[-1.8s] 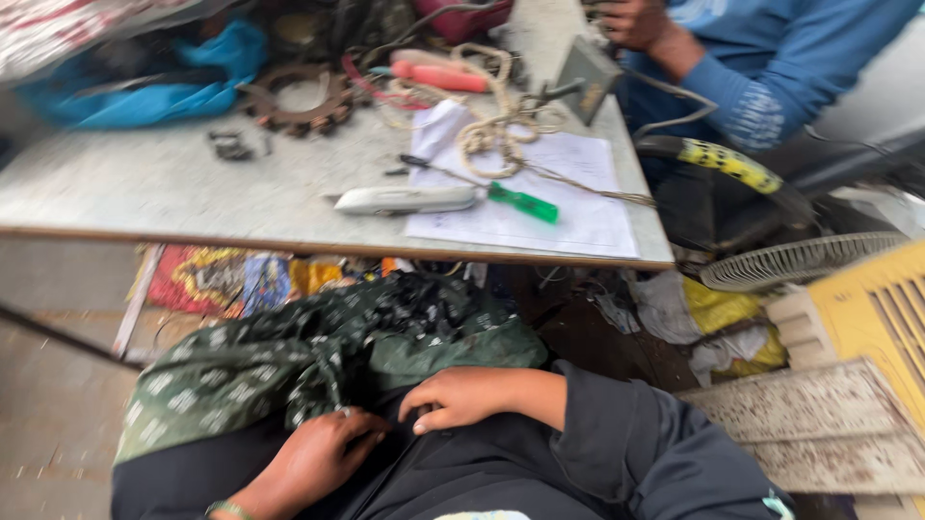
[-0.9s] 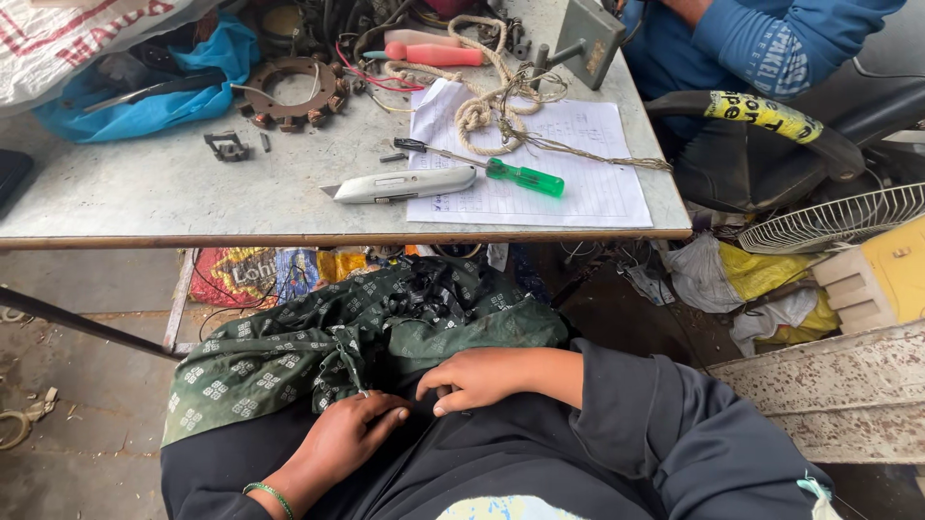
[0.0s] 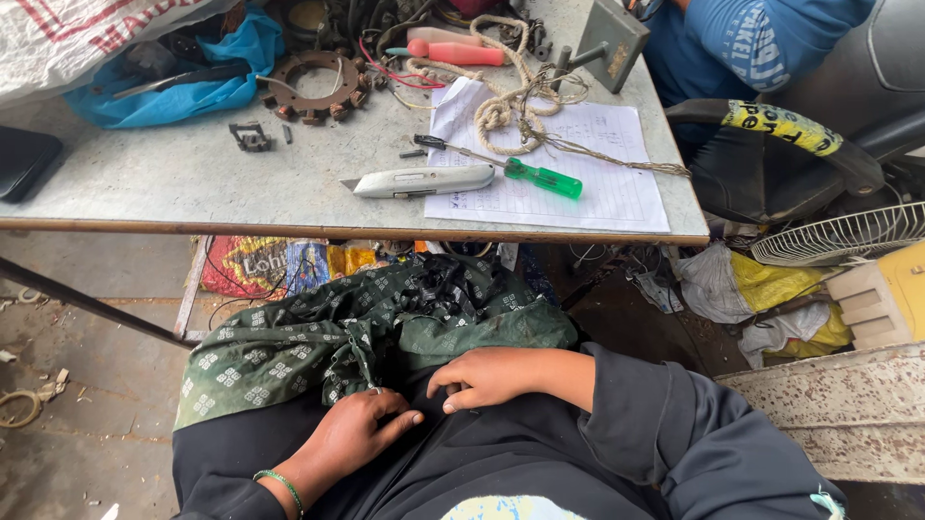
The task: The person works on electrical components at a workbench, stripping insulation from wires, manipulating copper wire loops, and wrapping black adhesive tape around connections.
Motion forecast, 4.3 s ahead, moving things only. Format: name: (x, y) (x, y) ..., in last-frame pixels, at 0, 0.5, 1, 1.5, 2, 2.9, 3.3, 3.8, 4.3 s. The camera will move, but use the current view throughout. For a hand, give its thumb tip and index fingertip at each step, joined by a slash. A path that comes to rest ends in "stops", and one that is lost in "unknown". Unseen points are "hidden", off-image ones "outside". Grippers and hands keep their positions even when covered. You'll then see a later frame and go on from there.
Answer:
right hand: (449, 413)/(435, 396) (448, 412)/(433, 398) (448, 409)/(433, 397) (448, 408)/(432, 395) (464, 303)/(448, 291) (499, 267)/(491, 257) (431, 370)/(414, 355) (435, 377)/(418, 361) (435, 377)/(418, 362)

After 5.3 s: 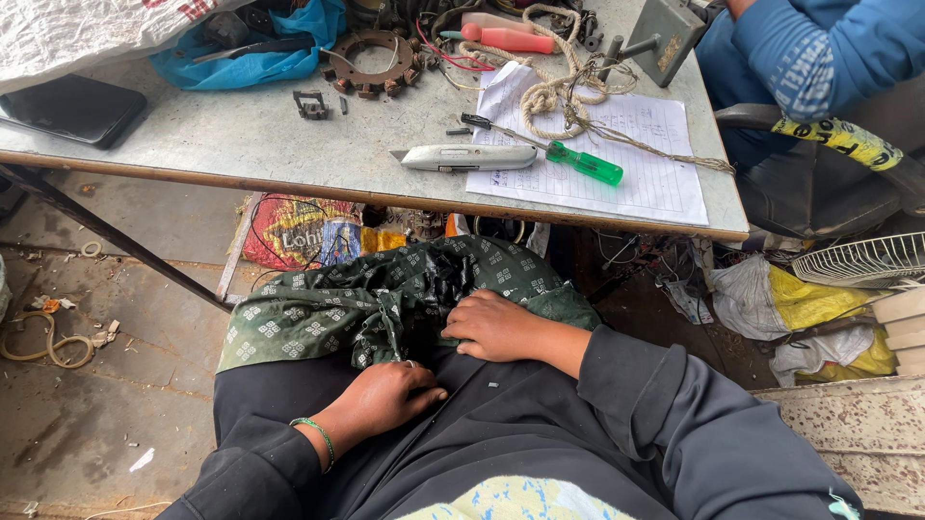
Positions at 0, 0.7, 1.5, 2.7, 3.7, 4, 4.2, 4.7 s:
green patterned cloth: (408, 300) (406, 299) (404, 296) (445, 268) (454, 292) (476, 265) (512, 268) (487, 230)
bunch of black and grey wires: (286, 243) (286, 243) (286, 243) hidden hidden (318, 210) (341, 190) (333, 176)
left hand: (441, 397)/(429, 393) (436, 393)/(439, 382) (438, 387)/(445, 377) (335, 229)/(332, 225) (289, 214)/(286, 214) (317, 200)/(319, 198) (327, 187)/(329, 183) (399, 200)/(393, 192)
right hand: (461, 354)/(447, 337) (463, 351)/(448, 333) (467, 343)/(448, 324) (453, 313)/(434, 297) (457, 328)/(444, 312) (460, 323)/(448, 277) (486, 322)/(476, 286) (499, 248)/(482, 242)

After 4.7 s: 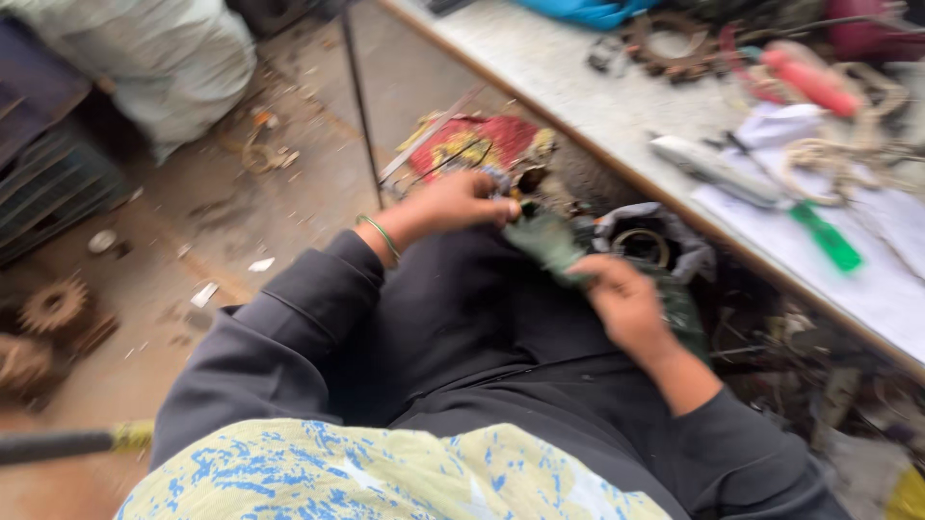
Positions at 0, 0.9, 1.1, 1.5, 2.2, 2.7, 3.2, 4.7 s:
green patterned cloth: (593, 267) (442, 250) (479, 346) stops
bunch of black and grey wires: (462, 166) (242, 253) (189, 361) (133, 341) (485, 386) (488, 350) (481, 345) (479, 360)
left hand: (516, 210)/(510, 198) (228, 225)/(218, 215) (200, 370)/(214, 351) (210, 386)/(214, 361) (527, 518)/(535, 478) (530, 384)/(551, 371) (482, 377)/(507, 348) (480, 369)/(486, 365)
right hand: (598, 291)/(583, 278) (678, 310)/(655, 282) (685, 419)/(664, 388) (612, 431)/(607, 379) (548, 493)/(535, 457) (617, 393)/(592, 403) (628, 386)/(603, 391) (549, 470)/(543, 441)

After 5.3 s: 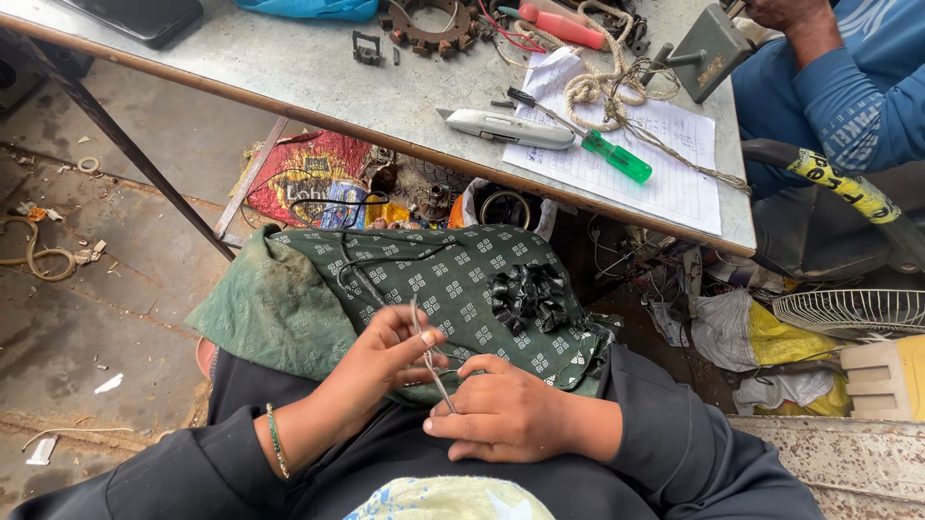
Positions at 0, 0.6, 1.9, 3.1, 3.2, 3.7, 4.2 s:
bunch of black and grey wires: (412, 318) (408, 327) (398, 333) (395, 333) (395, 333) (386, 331) (382, 325)
left hand: (427, 334)/(425, 321) (449, 416)/(467, 384) (450, 432)/(437, 416) (451, 426)/(435, 418) (450, 426)/(434, 418) (445, 403)/(443, 399) (436, 417)/(429, 405)
right hand: (452, 458)/(431, 431) (468, 460)/(452, 430) (468, 436)/(456, 401) (466, 433)/(454, 401) (466, 433)/(454, 400) (471, 398)/(465, 380) (510, 346)/(515, 312)

